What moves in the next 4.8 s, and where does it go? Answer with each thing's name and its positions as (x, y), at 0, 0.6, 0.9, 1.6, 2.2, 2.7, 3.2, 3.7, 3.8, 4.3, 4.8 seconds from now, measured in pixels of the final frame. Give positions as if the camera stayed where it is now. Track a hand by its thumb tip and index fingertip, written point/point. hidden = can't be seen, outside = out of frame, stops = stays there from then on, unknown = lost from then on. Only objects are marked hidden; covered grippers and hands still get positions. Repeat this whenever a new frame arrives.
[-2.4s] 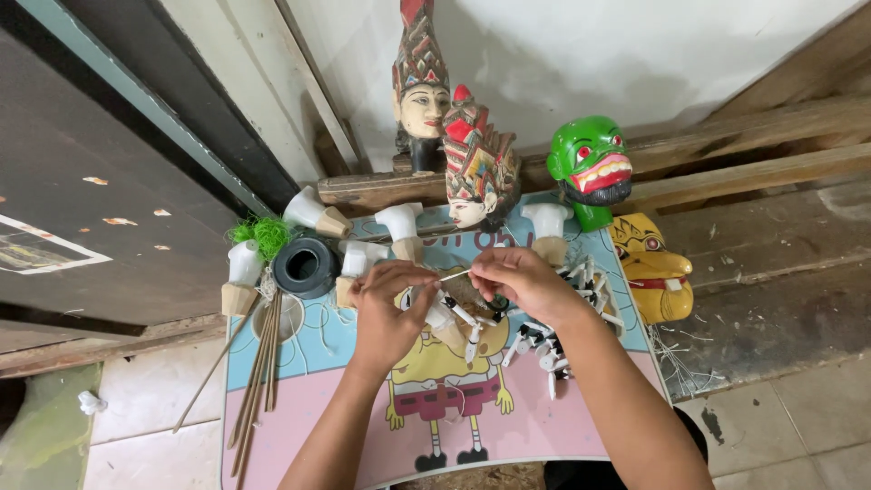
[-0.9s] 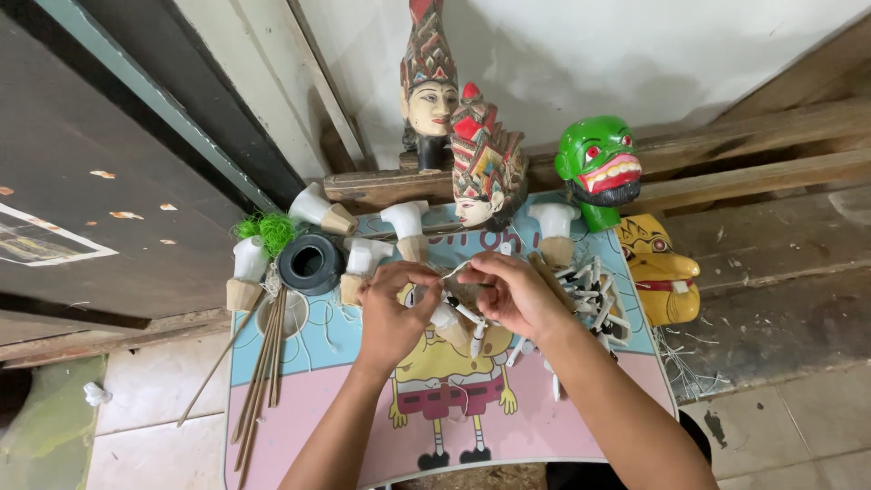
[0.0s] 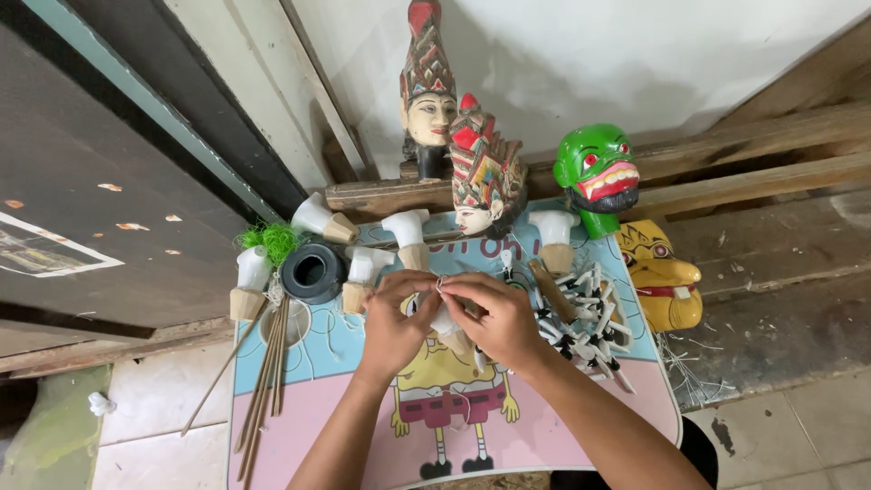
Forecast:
right hand: (445, 295)/(440, 290) (473, 270)/(468, 267) (474, 269)/(469, 270) (447, 300)/(438, 300) (470, 276)/(464, 272) (477, 264)/(470, 265) (477, 263)/(472, 263) (472, 269)/(467, 265) (459, 281)/(456, 275) (447, 293)/(440, 292) (449, 288)/(448, 290)

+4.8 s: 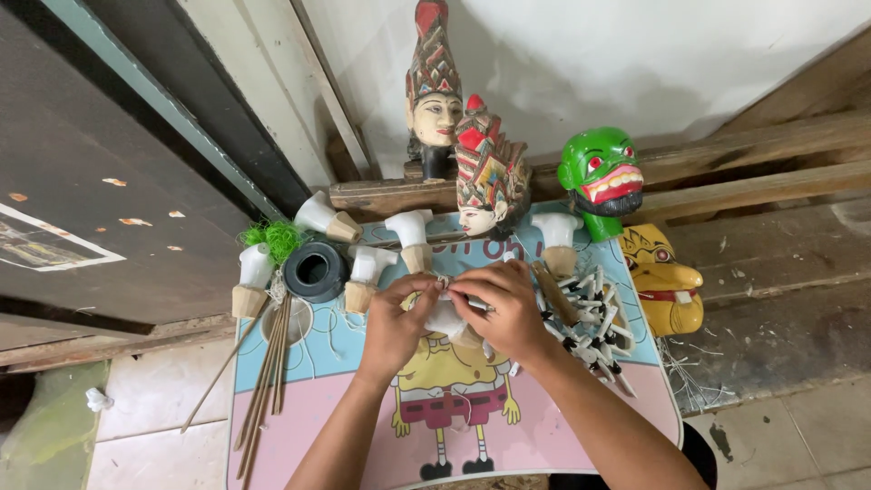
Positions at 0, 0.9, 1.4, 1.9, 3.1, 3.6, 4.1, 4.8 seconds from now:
left hand: (437, 287)/(444, 288) (445, 289)/(449, 290) (447, 291)/(450, 293) (441, 288)/(444, 289) (463, 306)/(445, 270) (460, 295)/(456, 292) stops
right hand: (453, 289)/(452, 291) (451, 290)/(449, 282) (452, 289)/(449, 282) (457, 289)/(448, 284) (457, 285)/(452, 280) (471, 274)/(470, 278) (478, 267)/(477, 263) (480, 266)/(484, 256)

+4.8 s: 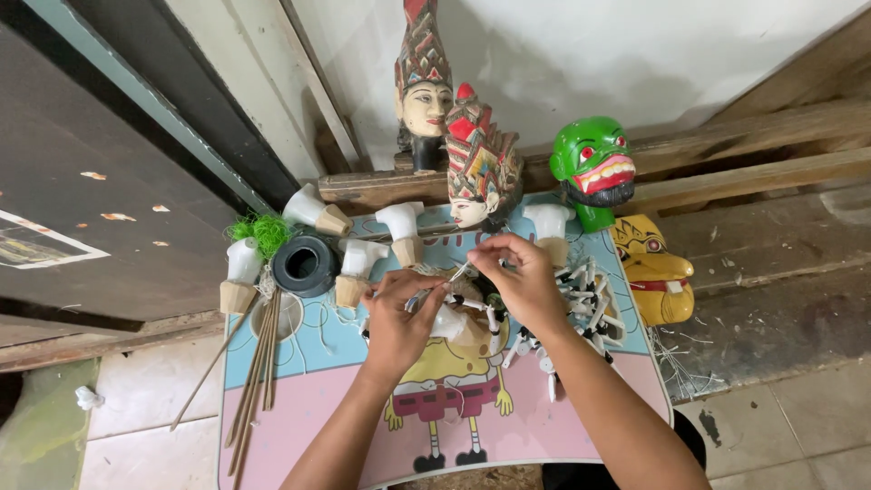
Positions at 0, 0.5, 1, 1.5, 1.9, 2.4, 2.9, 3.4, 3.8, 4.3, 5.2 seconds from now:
right hand: (472, 259)/(476, 249) (459, 283)/(454, 283) (471, 265)/(468, 264) (473, 260)/(467, 257) (453, 289)/(440, 281) (462, 275)/(458, 271) (464, 275)/(462, 276) (473, 280)/(468, 288) (474, 272)/(468, 273) (469, 273)/(462, 270) (447, 284)/(440, 285)

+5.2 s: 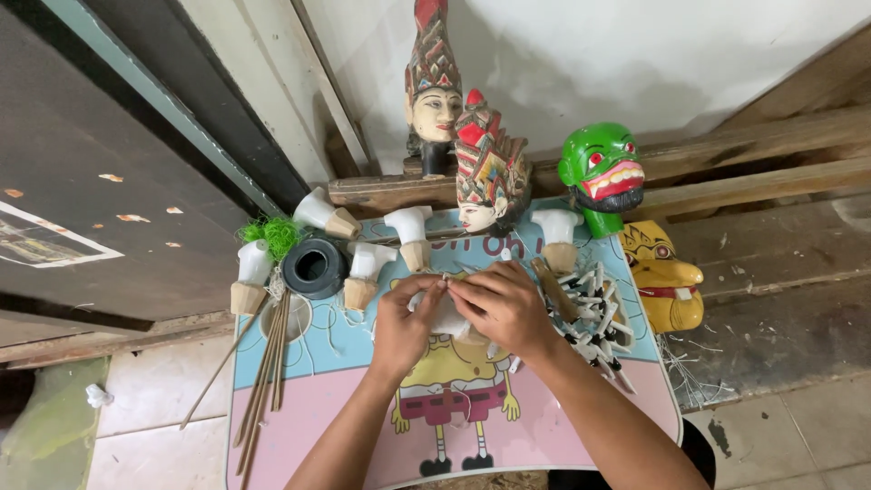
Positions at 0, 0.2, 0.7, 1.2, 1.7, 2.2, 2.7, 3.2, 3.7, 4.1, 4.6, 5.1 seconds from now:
right hand: (455, 286)/(448, 286) (454, 284)/(449, 283) (452, 279)/(458, 278) (453, 284)/(459, 270) (451, 284)/(460, 268) (451, 282)/(459, 267) (460, 282)/(459, 252) (460, 283)/(461, 253) (459, 288)/(470, 261) (463, 282)/(474, 260) stops

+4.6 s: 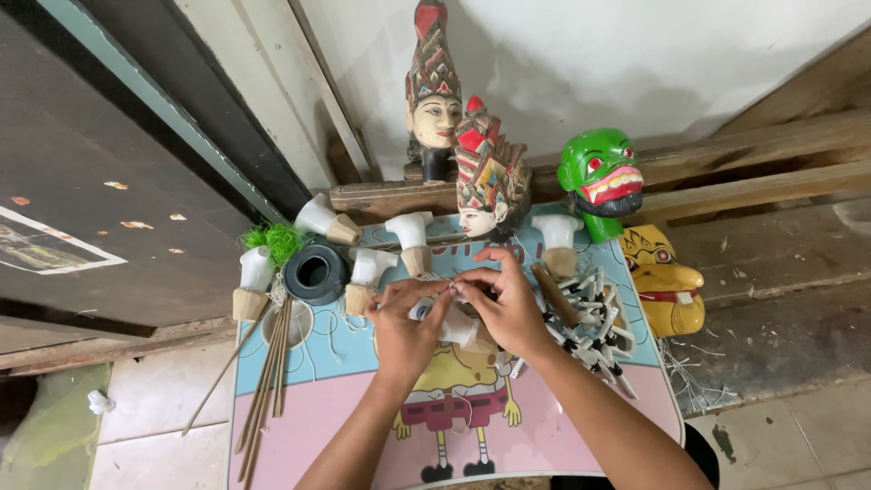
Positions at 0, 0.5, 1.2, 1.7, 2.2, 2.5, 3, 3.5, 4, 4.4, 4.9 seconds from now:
left hand: (449, 293)/(449, 289) (447, 293)/(447, 291) (443, 290)/(447, 291) (453, 310)/(438, 271) (458, 313)/(451, 282) (450, 310)/(451, 279) (449, 300)/(449, 281) (448, 304)/(447, 284) (447, 305)/(447, 294) (447, 303)/(446, 297) (447, 305)/(447, 302)
right hand: (462, 289)/(474, 262) (459, 288)/(472, 260) (459, 289)/(451, 281) stops

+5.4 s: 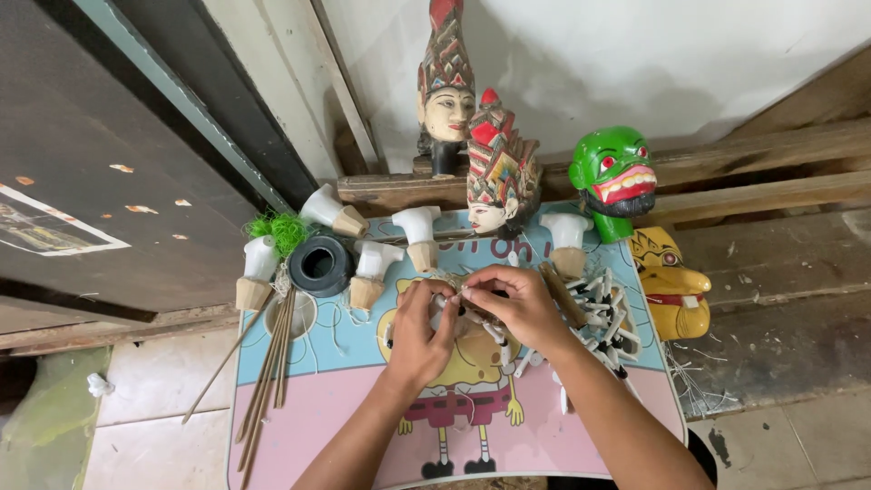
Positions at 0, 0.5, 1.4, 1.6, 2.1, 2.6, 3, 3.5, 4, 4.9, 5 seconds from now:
small white wooden puppet torso with string-tied arms: (453, 317) (453, 320) (451, 320) (453, 319) (453, 318) (454, 319) (453, 319) (459, 318) (465, 319) (474, 322) (474, 323)
right hand: (468, 295)/(462, 281) (472, 293)/(466, 281) (473, 292)/(465, 282) (474, 290)/(468, 280) (481, 290)/(473, 282) (480, 290)/(472, 282) (477, 290)/(471, 282) (483, 290)/(474, 281) (481, 290)/(473, 280) (487, 278)/(481, 261) (499, 285)/(496, 272)

